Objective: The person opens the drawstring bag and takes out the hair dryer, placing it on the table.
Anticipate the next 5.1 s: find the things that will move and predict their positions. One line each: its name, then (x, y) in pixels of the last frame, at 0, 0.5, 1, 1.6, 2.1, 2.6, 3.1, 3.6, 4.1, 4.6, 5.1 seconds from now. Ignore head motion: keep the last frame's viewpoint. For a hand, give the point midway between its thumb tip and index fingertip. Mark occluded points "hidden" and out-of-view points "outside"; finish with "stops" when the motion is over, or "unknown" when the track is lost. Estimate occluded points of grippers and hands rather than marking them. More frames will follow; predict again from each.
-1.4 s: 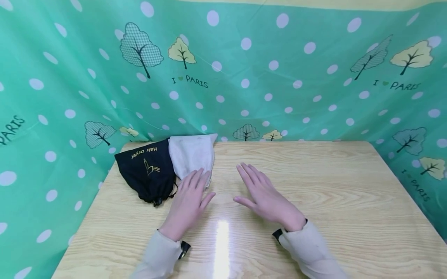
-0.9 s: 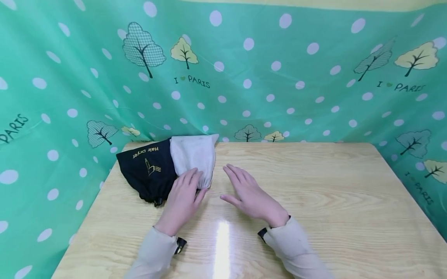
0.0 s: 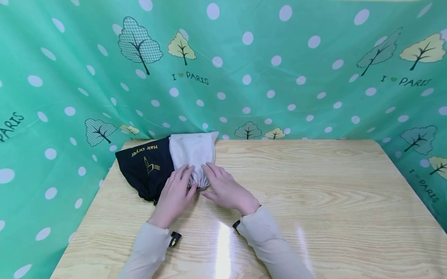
light gray drawstring bag: (193, 157) (193, 157) (194, 157) (197, 158) (200, 159) (201, 158) (201, 158) (203, 158) stops
left hand: (192, 176) (192, 177) (194, 178) (199, 180) (202, 180) (198, 169) unknown
right hand: (200, 179) (196, 184) (197, 185) (201, 185) (206, 185) (204, 175) (205, 178) (207, 179) (210, 170) (207, 173) (208, 174)

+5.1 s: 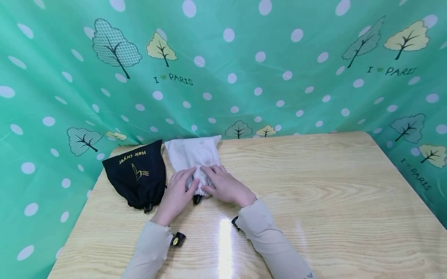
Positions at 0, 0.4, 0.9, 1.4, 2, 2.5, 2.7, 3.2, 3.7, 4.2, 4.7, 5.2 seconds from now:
light gray drawstring bag: (193, 162) (196, 163) (199, 163) (199, 163) (202, 163) (205, 164) (206, 165) (211, 164) (216, 164) (220, 163) (223, 164) (229, 164)
left hand: (194, 174) (196, 175) (199, 175) (200, 176) (202, 176) (206, 177) (206, 177) (212, 176) (217, 176) (221, 176) (224, 176) (230, 177)
right hand: (197, 177) (199, 178) (202, 179) (202, 179) (204, 180) (208, 181) (207, 181) (214, 180) (219, 180) (223, 180) (226, 179) (233, 180)

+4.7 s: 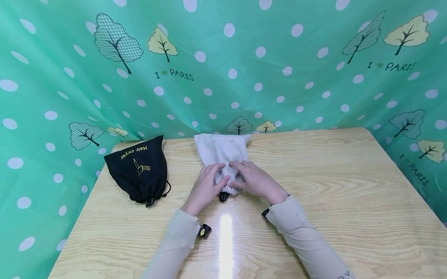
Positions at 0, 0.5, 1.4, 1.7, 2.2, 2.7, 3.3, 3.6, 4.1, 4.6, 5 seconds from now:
light gray drawstring bag: (223, 159) (229, 159) (235, 159) (237, 159) stops
left hand: (224, 171) (230, 172) (237, 172) (239, 173) (241, 173) (239, 173) (234, 186) (236, 190) (236, 192) (234, 192) (233, 194)
right hand: (226, 174) (233, 175) (241, 175) (242, 175) (245, 174) (246, 175) (250, 190) (249, 194) stops

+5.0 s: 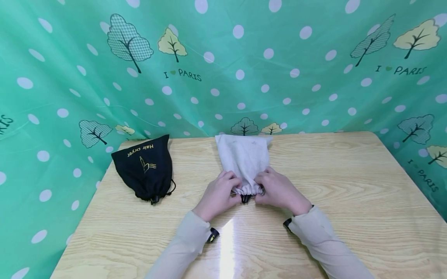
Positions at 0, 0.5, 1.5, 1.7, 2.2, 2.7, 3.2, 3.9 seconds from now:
right hand: (256, 196) (252, 194) (254, 190) (254, 192) (256, 188) (258, 188) (258, 189) (266, 189)

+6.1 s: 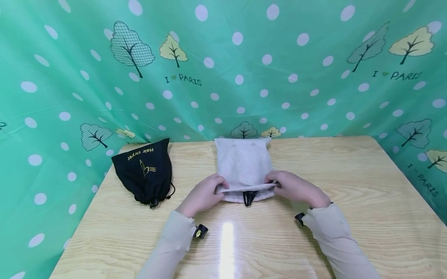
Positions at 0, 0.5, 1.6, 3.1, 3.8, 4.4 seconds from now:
left hand: (222, 193) (225, 192) (227, 195) (232, 194) (235, 197) (235, 197)
right hand: (270, 190) (269, 192) (268, 189) (248, 169) stops

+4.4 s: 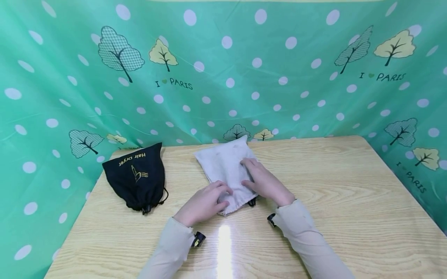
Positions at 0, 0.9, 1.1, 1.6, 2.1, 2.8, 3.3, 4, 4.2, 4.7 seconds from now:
left hand: (228, 200) (219, 194) (222, 195) (223, 197) (225, 197) (213, 183) (197, 173) (195, 170) (195, 170) (192, 172)
right hand: (239, 172) (240, 174) (241, 173) (242, 172) (244, 172) (252, 172) (274, 181) (263, 184) (261, 185) (259, 182)

